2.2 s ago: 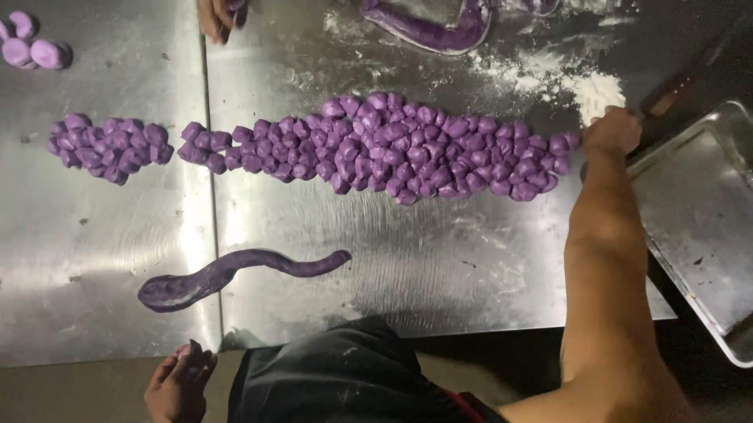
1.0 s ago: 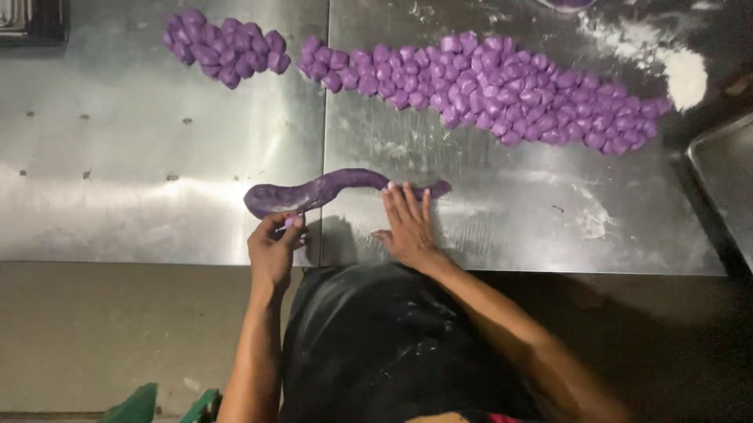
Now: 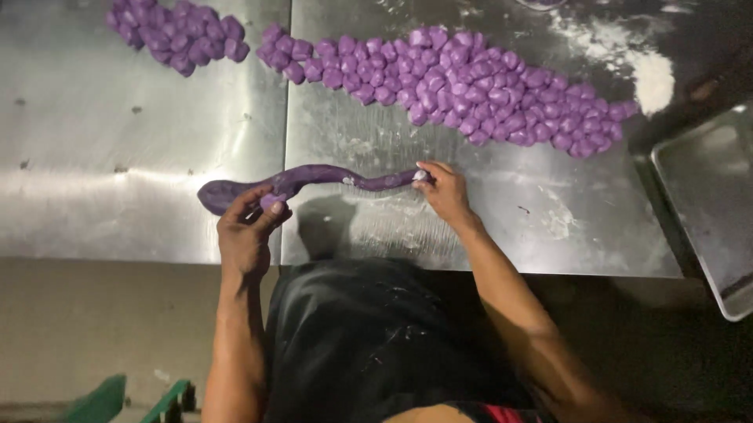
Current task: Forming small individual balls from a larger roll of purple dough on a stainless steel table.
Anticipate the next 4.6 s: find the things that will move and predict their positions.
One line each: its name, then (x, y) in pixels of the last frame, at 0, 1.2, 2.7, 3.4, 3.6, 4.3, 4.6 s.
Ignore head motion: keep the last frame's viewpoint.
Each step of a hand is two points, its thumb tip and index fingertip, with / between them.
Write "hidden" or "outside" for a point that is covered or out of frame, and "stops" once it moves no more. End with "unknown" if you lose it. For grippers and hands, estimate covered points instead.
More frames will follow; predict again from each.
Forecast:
small purple dough ball: (273, 203) (369, 198) (372, 231) (444, 222) (439, 225) (388, 222) hidden
small purple dough ball: hidden hidden (137, 42) (137, 112) (182, 168) (169, 249) (111, 287)
left hand: (278, 205)/(269, 186) (358, 196)/(366, 180) (154, 53)/(143, 38) (124, 111)/(114, 111) (168, 164)/(166, 167) (170, 250)/(163, 239) (110, 287)/(107, 275)
right hand: (417, 180)/(419, 165) (382, 193)/(385, 165) (378, 225)/(375, 221) (463, 188)/(471, 189) (444, 183)/(468, 160) (389, 224)/(398, 209) (138, 207)/(148, 201)

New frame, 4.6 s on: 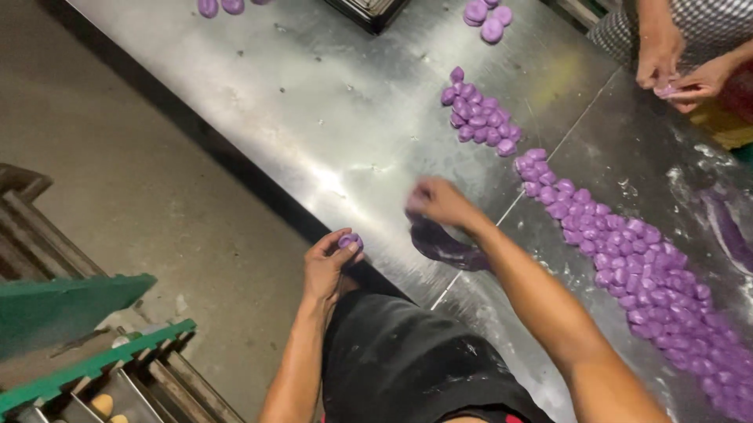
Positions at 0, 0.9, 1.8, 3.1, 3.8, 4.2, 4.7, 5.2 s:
small purple dough ball: (351, 243) (452, 245) (505, 266) (572, 283) (516, 321) (540, 379) (551, 362) (552, 365)
small purple dough ball: hidden hidden hidden hidden hidden (435, 84) (430, 150) (460, 218)
left hand: (354, 244)/(351, 231) (459, 252)/(455, 239) (508, 268)/(504, 258) (557, 282)/(576, 271) (487, 229)/(495, 212) (435, 94)/(438, 75) (426, 138)/(422, 137) (462, 223)/(457, 212)
right hand: (409, 205)/(413, 203) (577, 340)/(583, 331) (589, 319)/(591, 315) (572, 295)/(582, 278) (520, 331)/(524, 313) (542, 376)/(549, 377) (577, 340)/(605, 348) (561, 361)/(578, 351)

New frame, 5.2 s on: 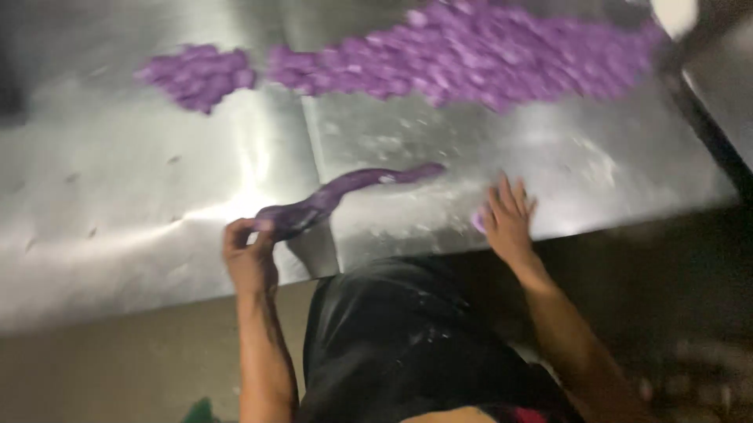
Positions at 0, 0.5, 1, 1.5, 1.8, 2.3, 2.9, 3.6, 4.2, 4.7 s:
long dark purple dough roll: (335, 190) (335, 190) (335, 190) (335, 190) (317, 190) (311, 195) stops
small purple dough ball: (480, 221) (308, 245) hidden hidden hidden hidden hidden hidden hidden hidden
small purple dough ball: (261, 226) (232, 306) (203, 337) (281, 233) (317, 224) (299, 244) (370, 208) (367, 198) (404, 197) (406, 241)
left hand: (267, 227)/(252, 224) (234, 306)/(225, 302) (209, 339)/(197, 328) (287, 235)/(281, 220) (312, 226)/(312, 213) (300, 248)/(293, 237) (369, 213)/(371, 193) (358, 204)/(361, 192) (399, 212)/(400, 189) (378, 231)/(386, 204)
right hand: (483, 212)/(490, 187) (295, 248)/(294, 235) (211, 326)/(203, 313) (448, 186)/(446, 174) (413, 183)/(409, 166) (426, 187)/(424, 182) (384, 202)/(390, 169) (372, 204)/(373, 187) (416, 198)/(407, 190) (415, 243)/(409, 224)

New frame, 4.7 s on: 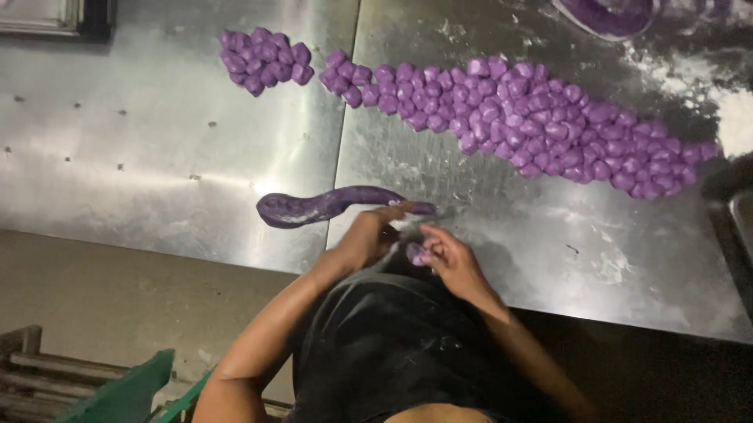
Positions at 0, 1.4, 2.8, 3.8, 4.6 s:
long dark purple dough roll: (341, 199) (341, 199) (341, 199) (311, 165) (322, 166)
small purple dough ball: (418, 253) (466, 241) hidden hidden hidden
small purple dough ball: hidden (285, 180) (256, 223) (289, 202) (355, 190)
left hand: (394, 235)/(407, 212) (292, 181)/(284, 178) (265, 226)/(259, 217) (291, 201)/(284, 190) (348, 194)/(358, 177)
right hand: (426, 256)/(425, 237) (472, 214)/(501, 192) (428, 190)/(429, 186) (388, 175)/(388, 166) (367, 186)/(368, 164)

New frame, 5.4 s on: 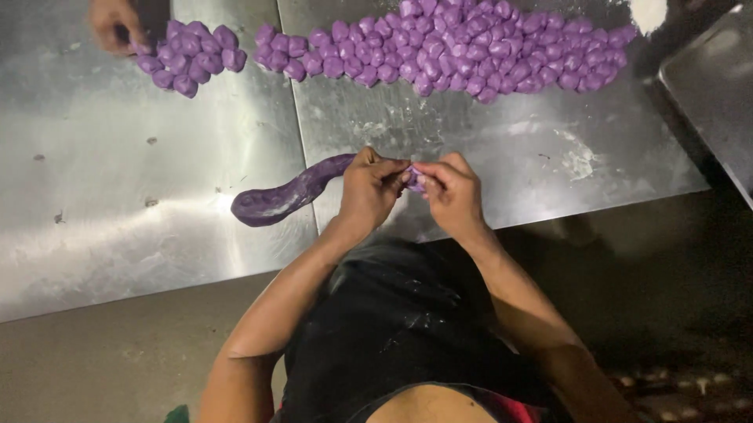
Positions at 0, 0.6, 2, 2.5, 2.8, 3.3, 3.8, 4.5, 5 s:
long dark purple dough roll: (311, 182) (311, 182) (311, 182) (311, 182) (311, 182) (311, 182) (311, 182) (320, 161) (315, 155)
small purple dough ball: (415, 179) (426, 188) (477, 195) (401, 206) (69, 182) hidden hidden hidden hidden
small purple dough ball: hidden hidden (281, 183) (226, 253) (201, 269) (190, 256) (159, 226) (296, 195) (315, 190)
small purple dough ball: hidden hidden (311, 176) (238, 247) (213, 264) (211, 246) (416, 196) (473, 83) (473, 83)
left hand: (408, 178)/(410, 163) (414, 185)/(427, 167) (276, 183)/(271, 176) (221, 253)/(217, 249) (195, 270)/(190, 266) (185, 257)/(180, 251) (160, 227)/(154, 216) (298, 195)/(287, 183) (315, 191)/(308, 183)
right hand: (426, 179)/(419, 164) (443, 193)/(435, 181) (475, 162)/(496, 131) (393, 199)/(394, 191) (68, 179)/(69, 172) (227, 255)/(213, 238) (407, 201)/(413, 188) (393, 142)/(390, 125) (413, 146)/(409, 140)

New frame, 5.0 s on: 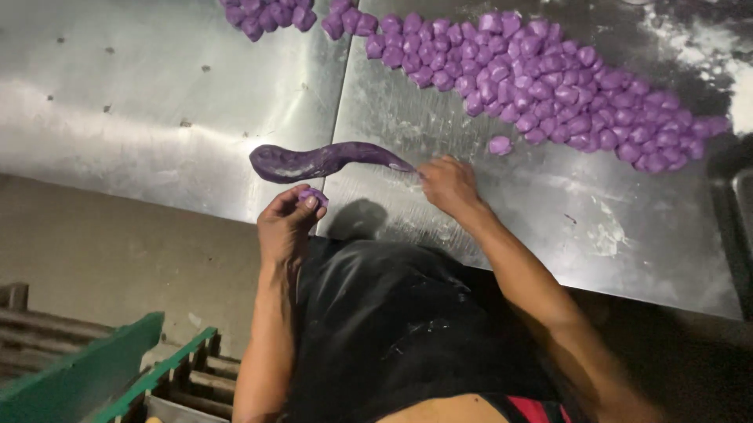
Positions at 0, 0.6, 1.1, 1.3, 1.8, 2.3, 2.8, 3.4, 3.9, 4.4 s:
small purple dough ball: (312, 200) (398, 189) (393, 180) (412, 181) (471, 177) (470, 161) (467, 175) (461, 168) (484, 192) (491, 203)
left hand: (311, 201)/(308, 191) (392, 194)/(398, 178) (389, 174)/(393, 167) (400, 180)/(407, 168) (457, 174)/(466, 165) (462, 158)/(461, 150) (449, 169)/(458, 161) (446, 171)/(455, 160) (473, 202)/(482, 183) (488, 206)/(496, 196)
right hand: (425, 182)/(423, 175) (409, 189)/(410, 166) (405, 192)/(403, 171) (418, 184)/(422, 164) (469, 189)/(481, 153) (490, 185)/(517, 149) (488, 179)/(503, 167) (460, 179)/(472, 149) (501, 200)/(497, 184) (493, 212)/(497, 204)

